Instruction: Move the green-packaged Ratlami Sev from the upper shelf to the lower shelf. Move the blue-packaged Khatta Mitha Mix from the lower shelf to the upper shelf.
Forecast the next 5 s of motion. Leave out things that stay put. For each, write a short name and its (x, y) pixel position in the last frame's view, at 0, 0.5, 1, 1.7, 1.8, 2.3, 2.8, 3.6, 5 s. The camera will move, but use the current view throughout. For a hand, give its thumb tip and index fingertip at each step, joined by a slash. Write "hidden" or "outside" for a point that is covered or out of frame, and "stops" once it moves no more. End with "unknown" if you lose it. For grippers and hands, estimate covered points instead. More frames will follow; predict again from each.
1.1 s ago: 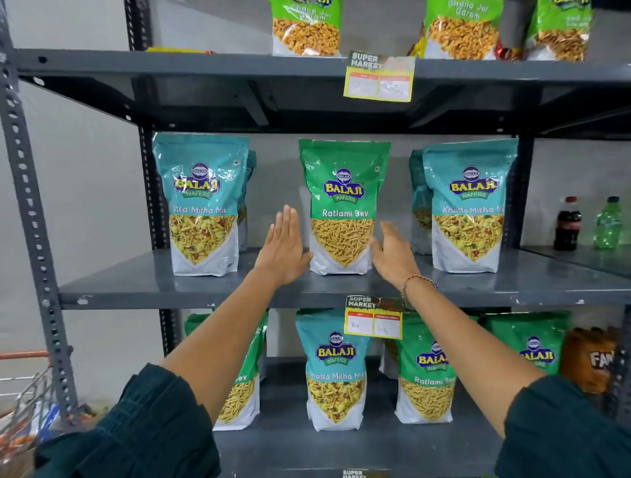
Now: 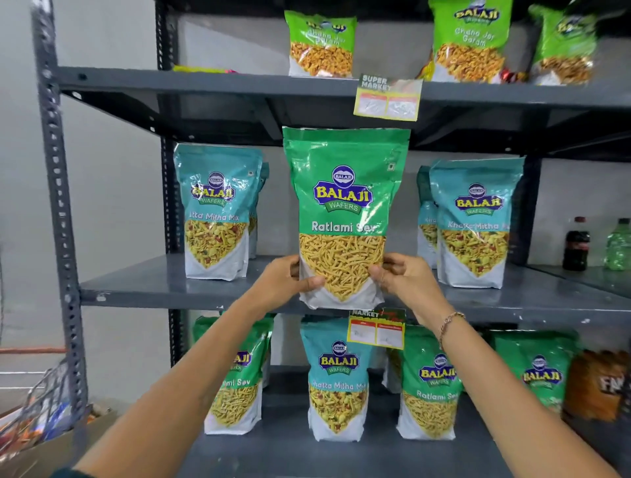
green Ratlami Sev pouch: (343, 217) (323, 312) (275, 397) (269, 392) stops
blue Khatta Mitha Mix pouch: (338, 378) (338, 378) (338, 378) (338, 378) (338, 378) (338, 378) (338, 378) (365, 381) (348, 204)
left hand: (333, 281)/(313, 279) (295, 406)/(288, 375) outside/(236, 450) (254, 454)/(243, 423) (252, 451)/(243, 419) (282, 432)/(275, 431) (340, 420)/(317, 404) (344, 441)/(339, 413) (320, 262)/(312, 247)
right hand: (366, 269)/(369, 258) (349, 392)/(353, 369) (300, 466)/(311, 433) (289, 443)/(293, 425) (287, 439)/(292, 422) (318, 430)/(319, 423) (349, 419)/(374, 401) (372, 446)/(389, 429) (360, 265)/(367, 255)

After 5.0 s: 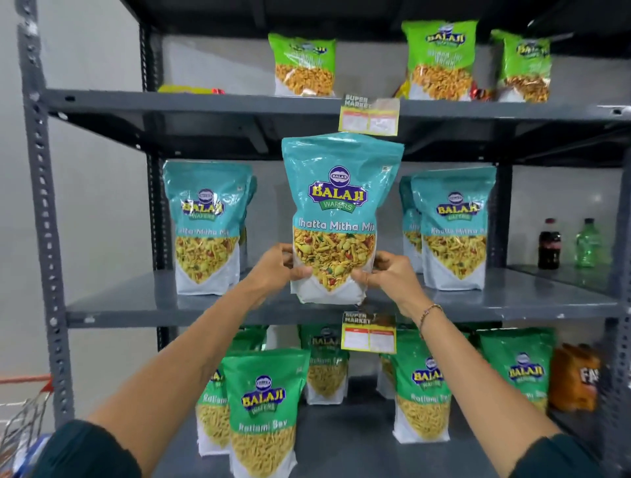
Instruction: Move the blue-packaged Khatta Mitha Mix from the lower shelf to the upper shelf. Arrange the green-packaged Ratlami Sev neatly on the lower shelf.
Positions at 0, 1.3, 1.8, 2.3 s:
blue Khatta Mitha Mix pouch: (337, 217) (341, 231) (337, 244) (337, 244)
left hand: (312, 273)/(303, 259) (327, 266)/(318, 259) (283, 368)/(291, 371) (245, 466)/(219, 433)
right hand: (350, 274)/(357, 264) (363, 260)/(366, 258) (323, 358)/(317, 364) (287, 466)/(303, 440)

